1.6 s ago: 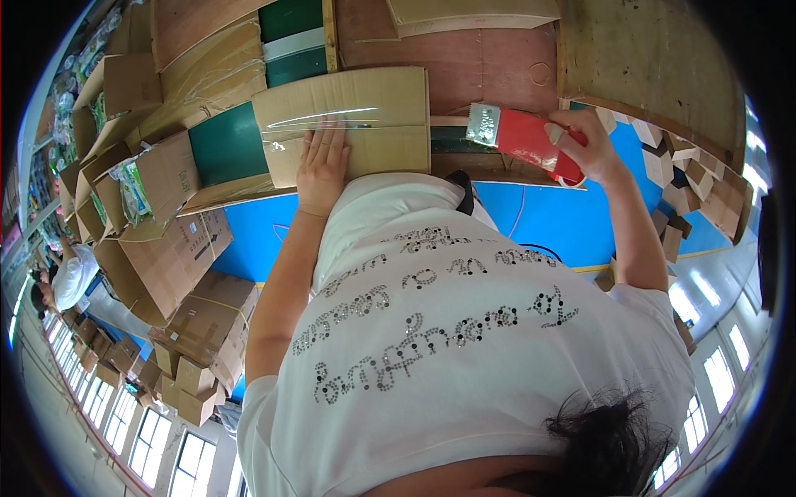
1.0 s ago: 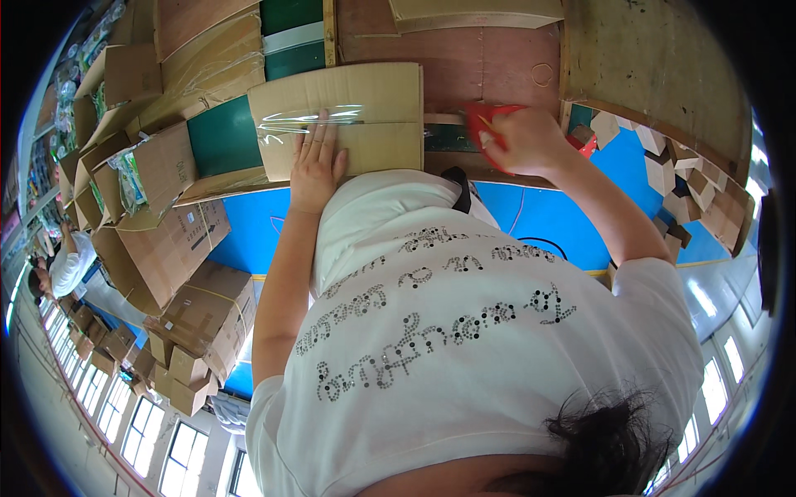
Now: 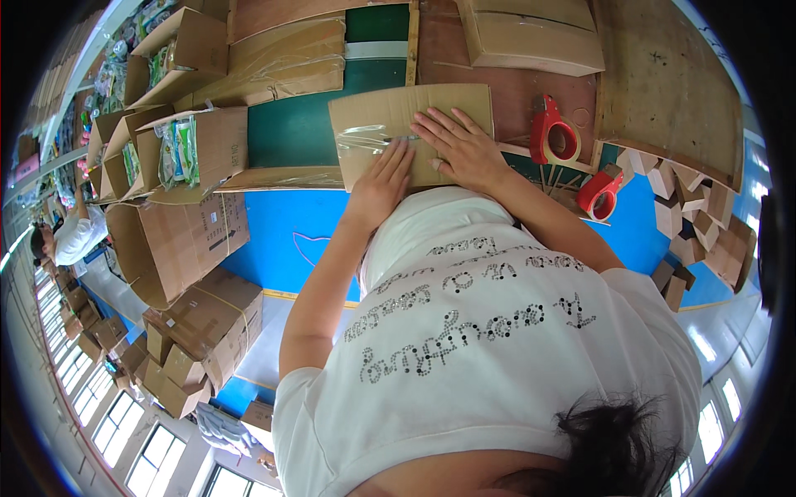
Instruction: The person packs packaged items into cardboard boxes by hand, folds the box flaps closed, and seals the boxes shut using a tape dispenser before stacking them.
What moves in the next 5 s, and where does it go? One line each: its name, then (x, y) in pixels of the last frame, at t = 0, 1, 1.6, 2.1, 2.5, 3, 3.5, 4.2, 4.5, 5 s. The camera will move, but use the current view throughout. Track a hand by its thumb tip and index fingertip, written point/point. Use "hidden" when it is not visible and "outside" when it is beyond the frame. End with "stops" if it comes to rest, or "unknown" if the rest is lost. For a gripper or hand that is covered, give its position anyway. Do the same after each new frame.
taped cardboard box: (413, 137) (419, 130) outside outside stops
cardboard box of green packets: (197, 152) (197, 152) (197, 152) (195, 149) (311, 98) (423, 103) (426, 109) (416, 123) stops
left hand: (406, 178)/(411, 150) (324, 131)/(351, 127) (461, 5)/(455, 6) (208, 143)/(201, 145) (342, 86)/(338, 93) (338, 87)/(342, 76) (394, 111)/(387, 69) (414, 135)/(420, 90) (415, 129)/(419, 85) (378, 102)/(395, 91)
right hand: (434, 162)/(417, 124) (487, 106)/(458, 108) (602, 12)/(587, 12) (621, 86)/(623, 72) (543, 113)/(547, 92) (514, 100)/(511, 84) (462, 115)/(475, 76) (430, 130)/(444, 91) (431, 126)/(443, 90) (473, 127)/(473, 106)

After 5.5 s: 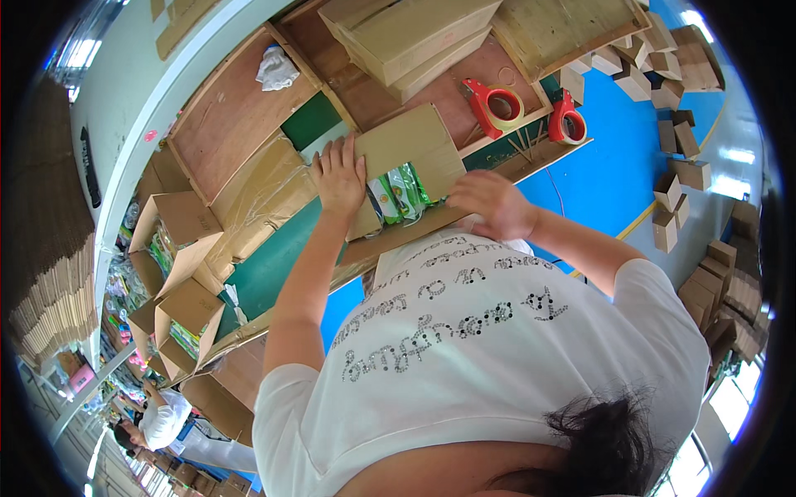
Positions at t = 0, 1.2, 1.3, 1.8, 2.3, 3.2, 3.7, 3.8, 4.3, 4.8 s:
red tape dispenser: (495, 109) (495, 109) (495, 109) (495, 109) (495, 109) (440, 108) (335, 135) (330, 141) (332, 189) (380, 220)
cardboard box of green packets: (396, 186) (397, 173) (395, 171) (404, 202) (403, 206) (409, 201) (419, 201) stops
left hand: (360, 161)/(350, 134) (387, 158)/(359, 134) (387, 155)/(359, 132) (404, 188)/(380, 162) (398, 187)/(379, 165) (401, 182)/(378, 160) (334, 201)/(315, 180) (282, 175)/(272, 160) (295, 195)/(299, 198) (319, 236)/(324, 239)
right hand: (462, 218)/(455, 203) (409, 150)/(405, 111) (405, 146)/(403, 108) (410, 173)/(416, 153) (416, 185)/(412, 152) (438, 135)/(457, 116) (350, 159)/(355, 135) (353, 165)/(355, 144) (368, 190)/(356, 171) (414, 201)/(389, 213)

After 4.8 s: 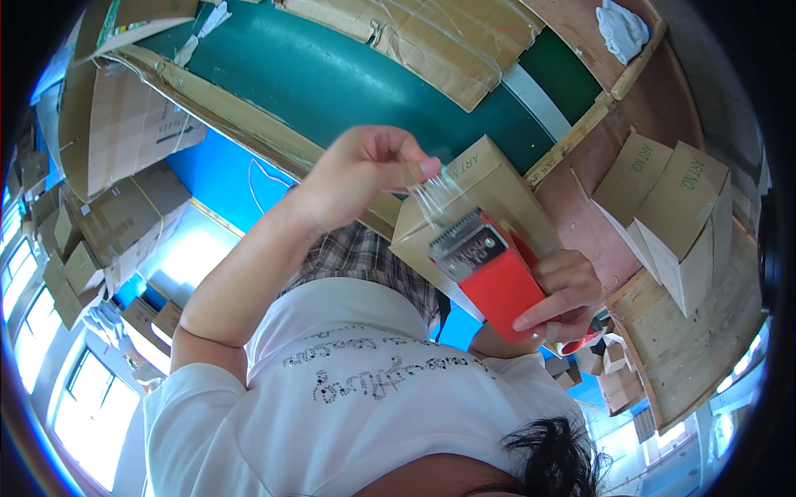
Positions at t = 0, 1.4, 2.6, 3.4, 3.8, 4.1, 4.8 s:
red tape dispenser: (495, 276) (519, 316) (519, 296) (535, 317) (559, 282) (530, 297) (526, 322)
left hand: (425, 162)/(420, 171) (416, 181)/(409, 158) (446, 252)/(430, 172) (551, 218)/(571, 210) (535, 186)/(546, 178) (554, 152)/(568, 149) (546, 258)/(566, 230)
right hand: (537, 327)/(525, 315) (570, 358)/(547, 357) (579, 340)/(553, 336) (561, 333)/(536, 309) (608, 201)/(548, 194) (597, 243)/(531, 235) (586, 292)/(538, 281)

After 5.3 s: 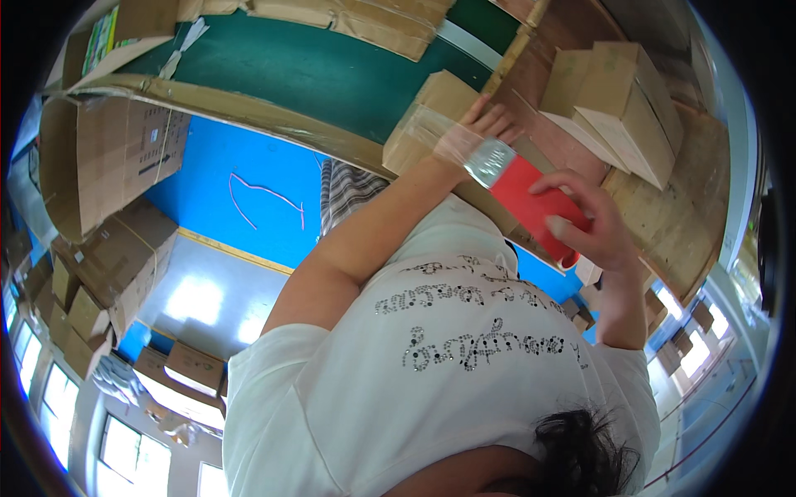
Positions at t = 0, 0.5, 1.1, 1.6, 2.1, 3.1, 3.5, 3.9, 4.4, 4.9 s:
red tape dispenser: (529, 199) (595, 265) (569, 253) (585, 256) (563, 242) (576, 258) (577, 256) (565, 246) (563, 238) (548, 225)
cardboard box of green packets: (454, 149) (476, 164) (483, 168) (489, 171) (488, 174) (481, 178) (480, 170) (489, 173) (491, 170) (507, 173)
left hand: (504, 146)/(518, 127) (487, 162)/(508, 134) unknown
right hand: (551, 226)/(542, 196) (602, 286)/(609, 268) (574, 262)/(578, 255) (589, 266)/(590, 259) (567, 248)/(569, 243) (582, 264)/(585, 262) (580, 268)/(585, 264) (565, 255)/(568, 249) (563, 248)/(565, 243) (542, 223)/(547, 227)

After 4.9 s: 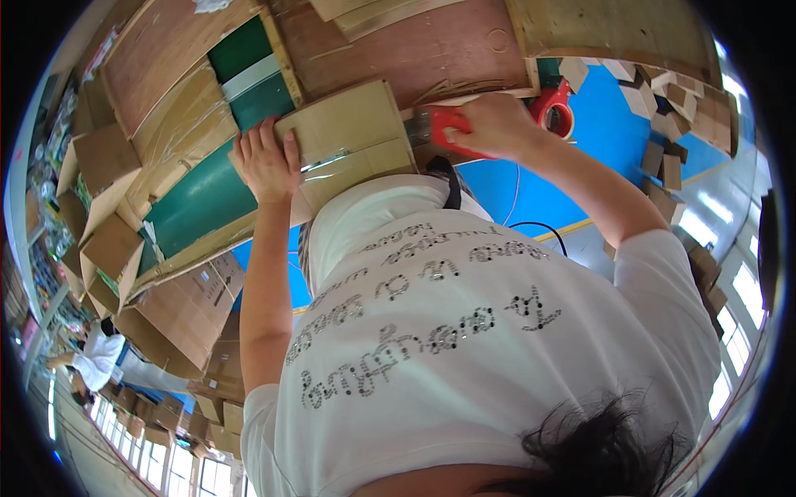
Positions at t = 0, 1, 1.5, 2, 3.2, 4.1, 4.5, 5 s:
red tape dispenser: (453, 129) (475, 77) stops
cardboard box of green packets: (333, 149) (325, 155) (277, 131) (239, 24) (200, 43) stops
cardboard box of multicolored packets: (99, 171) (99, 171) (99, 171) (103, 176) (293, 146) (330, 150) (328, 141) (326, 137)
left hand: (289, 133)/(277, 117) (231, 173)/(256, 158) (199, 166)/(223, 141) (105, 131)/(93, 135) (358, 151)/(348, 119) (273, 156)/(255, 128) (272, 148)/(257, 122) (296, 145)/(270, 111)
right hand: (448, 133)/(472, 124) (392, 115)/(393, 86) (331, 80)/(342, 67) outside (384, 111)/(374, 105) (358, 145)/(344, 104) (352, 142)/(333, 97) (327, 128)/(308, 87)

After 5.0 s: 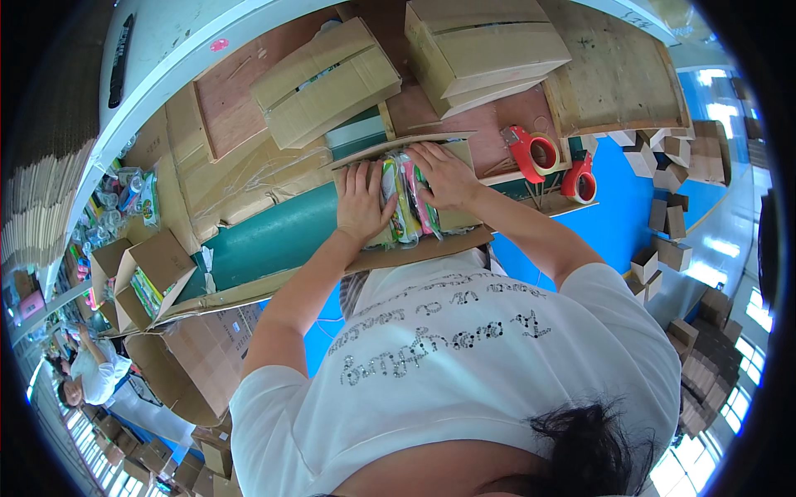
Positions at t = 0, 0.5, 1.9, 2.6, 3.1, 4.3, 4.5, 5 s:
cardboard box of multicolored packets: (407, 199) (407, 196) (409, 213) (407, 202) (403, 203) (398, 197) (393, 200) (392, 191)
left hand: (395, 197)/(379, 163) (393, 196)/(373, 163) (335, 201)/(345, 189) (394, 178)/(397, 150) (393, 180)/(393, 149) (404, 174)/(393, 151) (411, 176)/(399, 151) (410, 177)/(399, 150)
right hand: (421, 187)/(411, 149) (442, 180)/(434, 150) (480, 182)/(449, 165) (440, 258)/(438, 239) (417, 258)/(418, 247) (431, 231)/(436, 210) (425, 214)/(432, 186) (449, 191)/(478, 167)

